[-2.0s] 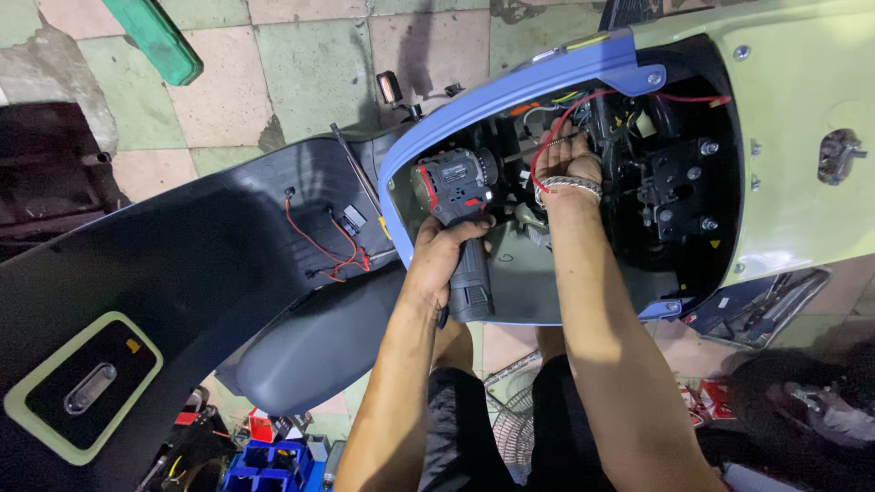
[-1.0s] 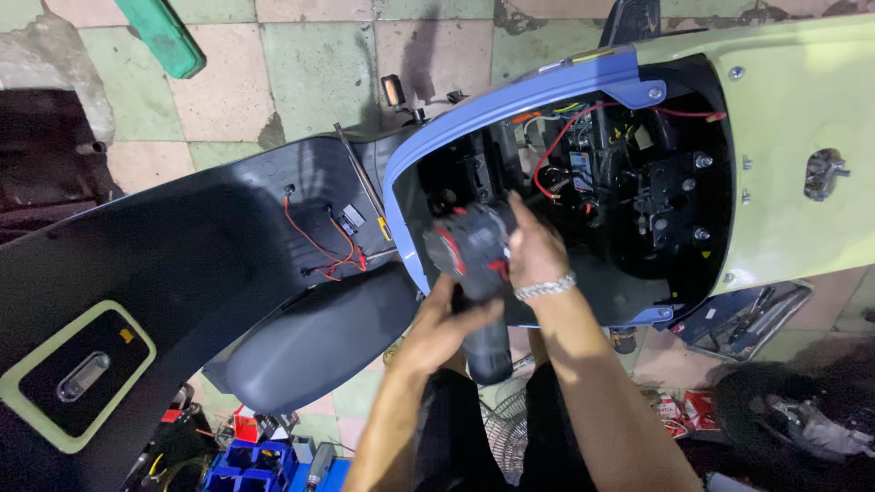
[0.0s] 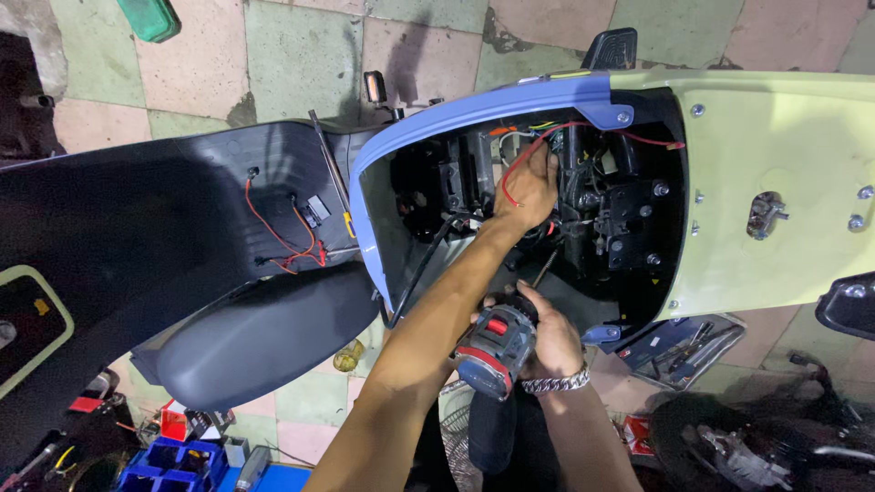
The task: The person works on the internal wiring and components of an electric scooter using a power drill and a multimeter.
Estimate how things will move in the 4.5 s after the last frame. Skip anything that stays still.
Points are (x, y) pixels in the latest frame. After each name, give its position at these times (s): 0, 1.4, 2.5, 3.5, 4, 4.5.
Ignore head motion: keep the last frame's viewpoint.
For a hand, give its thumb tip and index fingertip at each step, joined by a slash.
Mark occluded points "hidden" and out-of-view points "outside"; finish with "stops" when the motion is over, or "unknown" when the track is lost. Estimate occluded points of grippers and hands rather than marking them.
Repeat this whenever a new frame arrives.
grey and red cordless drill: (496, 348) (306, 310) (310, 288) (293, 246) (281, 241) (281, 241)
left hand: (553, 157)/(546, 144) (256, 254)/(267, 256) (272, 204)/(255, 195) (208, 243)/(203, 240) (518, 297)/(534, 279) (640, 256)/(656, 228)
right hand: (527, 285)/(500, 295) (299, 259)/(307, 269) (305, 233)/(318, 239) (245, 213)/(257, 199) (317, 317)/(326, 305) (432, 374)/(431, 354)

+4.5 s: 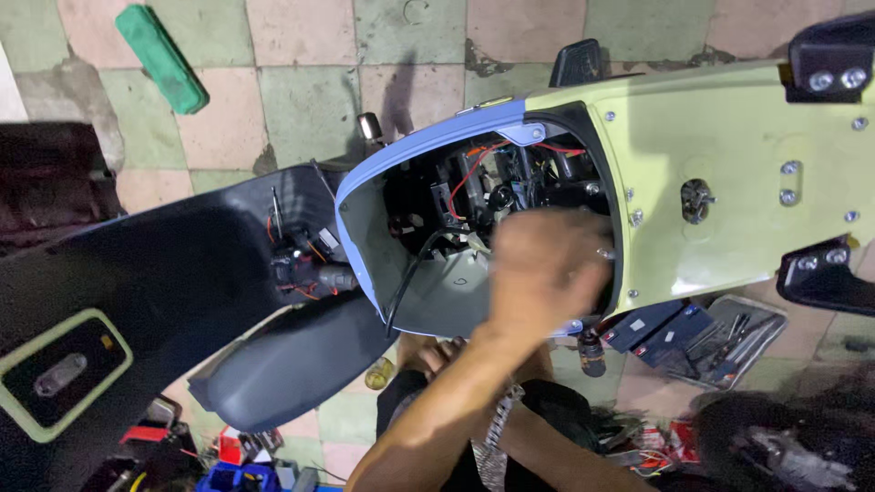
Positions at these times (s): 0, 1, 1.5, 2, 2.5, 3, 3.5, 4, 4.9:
yellow, green and blue wires: hidden (483, 169) (498, 164) (468, 171) (517, 159) (467, 170) (455, 166) stops
left hand: (578, 255)/(586, 228) (460, 185)/(458, 172) (492, 200)/(482, 184) (445, 193)/(440, 188) (504, 145)/(495, 165) (450, 160)/(454, 170) (430, 165)/(427, 174) (474, 180)/(470, 186) (444, 188)/(437, 189)
right hand: (428, 383)/(426, 364) (469, 344)/(475, 331) (460, 342)/(476, 336) stops

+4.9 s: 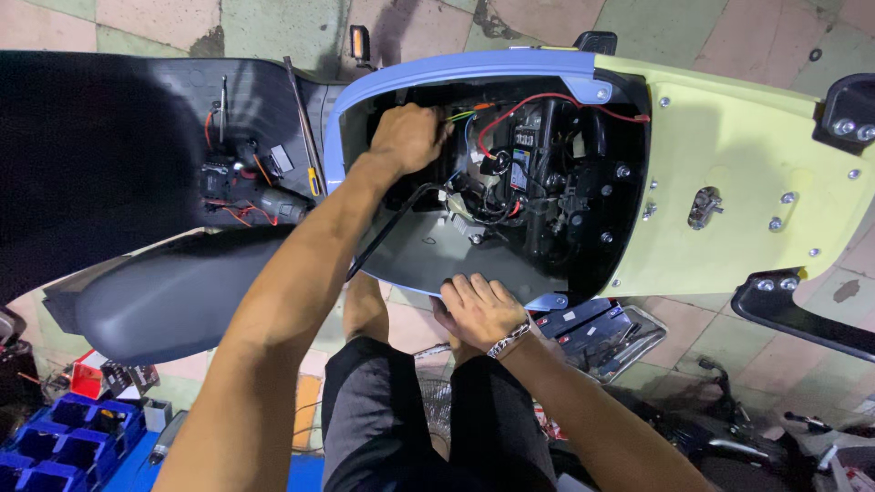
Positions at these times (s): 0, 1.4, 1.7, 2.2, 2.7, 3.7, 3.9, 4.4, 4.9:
yellow, green and blue wires: (461, 118) (449, 113) (455, 133) (502, 129) stops
left hand: (446, 132)/(435, 131) (426, 124)/(425, 118) (455, 167)/(438, 143) (427, 237)/(422, 209) (420, 281)/(419, 260) (370, 356)/(369, 343) (360, 355)/(361, 344) (334, 347)/(341, 330) (421, 401)/(427, 384)
right hand: (437, 297)/(453, 296) (438, 300)/(454, 292) (434, 301)/(454, 295) (437, 305)/(456, 288) (439, 302)/(460, 293) (397, 358)/(404, 333) (392, 350)/(398, 326) (356, 363)/(365, 345) (417, 441)/(427, 421)

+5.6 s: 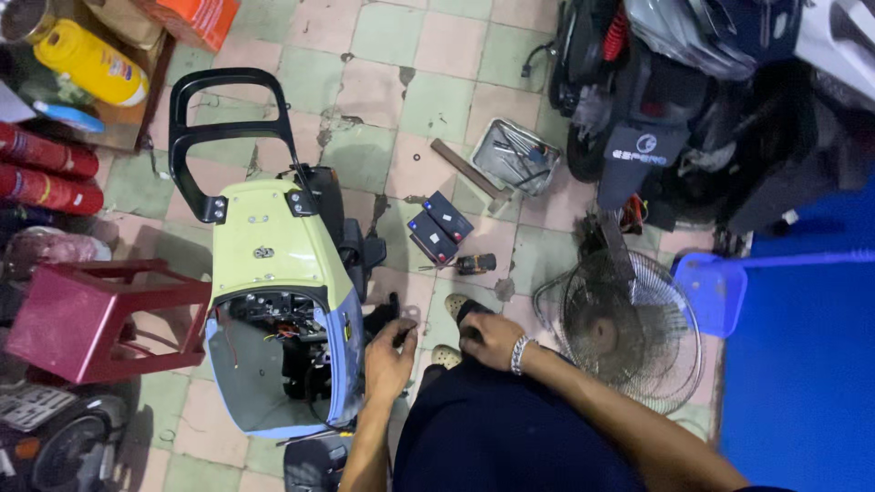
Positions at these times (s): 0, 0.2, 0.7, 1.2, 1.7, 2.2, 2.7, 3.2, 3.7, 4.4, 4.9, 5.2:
left hand: (414, 332)/(413, 322) (423, 336)/(422, 328) (440, 331)/(437, 317) (381, 424)/(373, 421) (426, 477)/(418, 475) outside outside outside outside outside outside outside
right hand: (464, 343)/(466, 331) (471, 349)/(476, 330) (481, 332)/(479, 321) (425, 334)/(418, 327) (432, 439)/(421, 436) outside/(485, 490) outside outside outside outside outside outside

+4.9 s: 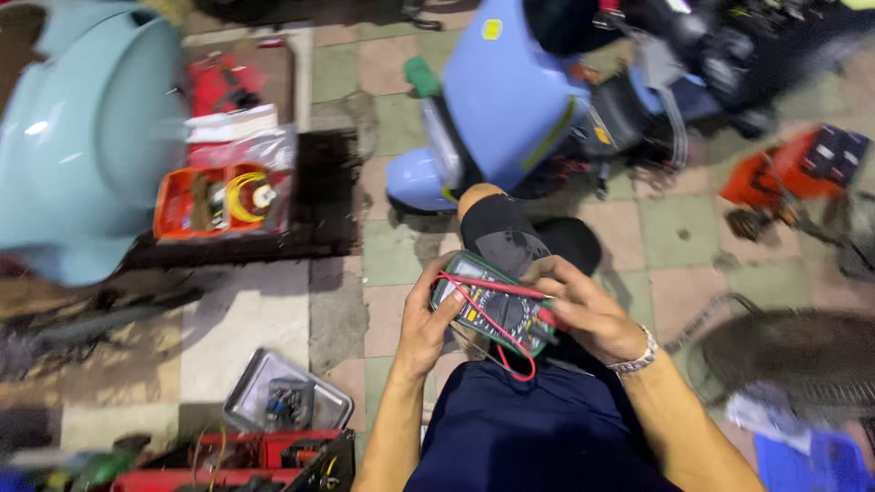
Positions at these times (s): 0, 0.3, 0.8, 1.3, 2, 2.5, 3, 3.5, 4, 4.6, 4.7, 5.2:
green digital multimeter: (492, 306) (664, 343) outside outside outside outside outside outside outside (819, 10) (804, 14) (807, 14)
red test probe with lead: (503, 287) (637, 306) (755, 202) hidden hidden hidden hidden (842, 0) (685, 137) (758, 38) (758, 20) outside
black test probe with lead: hidden hidden hidden hidden hidden hidden hidden hidden hidden (769, 45) (771, 30) (736, 58)
left hand: (468, 292)/(465, 257) (592, 291)/(595, 274) (718, 202)/(708, 181) outside outside outside outside outside (696, 138)/(680, 150) (781, 52)/(773, 43) (782, 35)/(770, 24) (737, 6)/outside
right hand: (553, 319)/(519, 271) (637, 345)/(629, 296) outside outside outside outside outside outside outside (851, 0)/(821, 5) (835, 4)/(804, 11) (837, 4)/(806, 8)

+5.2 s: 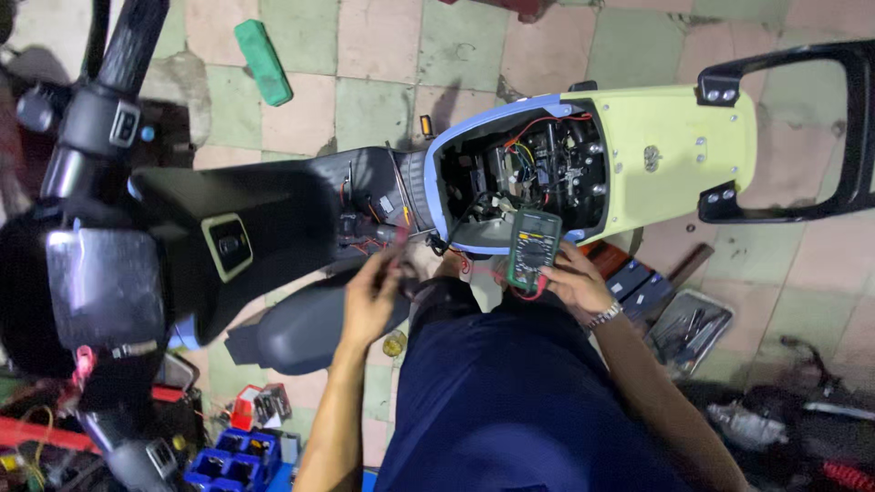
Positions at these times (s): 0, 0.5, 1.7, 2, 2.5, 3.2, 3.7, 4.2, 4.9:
green digital multimeter: (533, 250) (543, 272) (598, 230) (628, 212) (679, 193) (651, 214) stops
red test probe with lead: (401, 239) (502, 207) (498, 189) (491, 194) (495, 194) (512, 189) (506, 194) (513, 188) (518, 214)
black test probe with lead: (453, 271) (505, 217) (510, 209) (506, 211) (504, 211) (519, 214) (507, 215) (503, 210) hidden
left hand: (397, 273)/(399, 251) (491, 212)/(485, 208) (491, 201)/(493, 212) (486, 205)/(486, 216) (489, 205)/(489, 214) (500, 199)/(501, 207) (492, 204)/(498, 201) (501, 196)/(505, 192) (499, 217)/(510, 208)
right hand: (544, 269)/(542, 237) (549, 285)/(559, 255) (604, 242)/(611, 220) (647, 221)/(654, 205) (681, 208)/(700, 198) (502, 207)/(493, 204) (513, 214)/(510, 209) (510, 205)/(502, 210) (511, 213)/(508, 209)

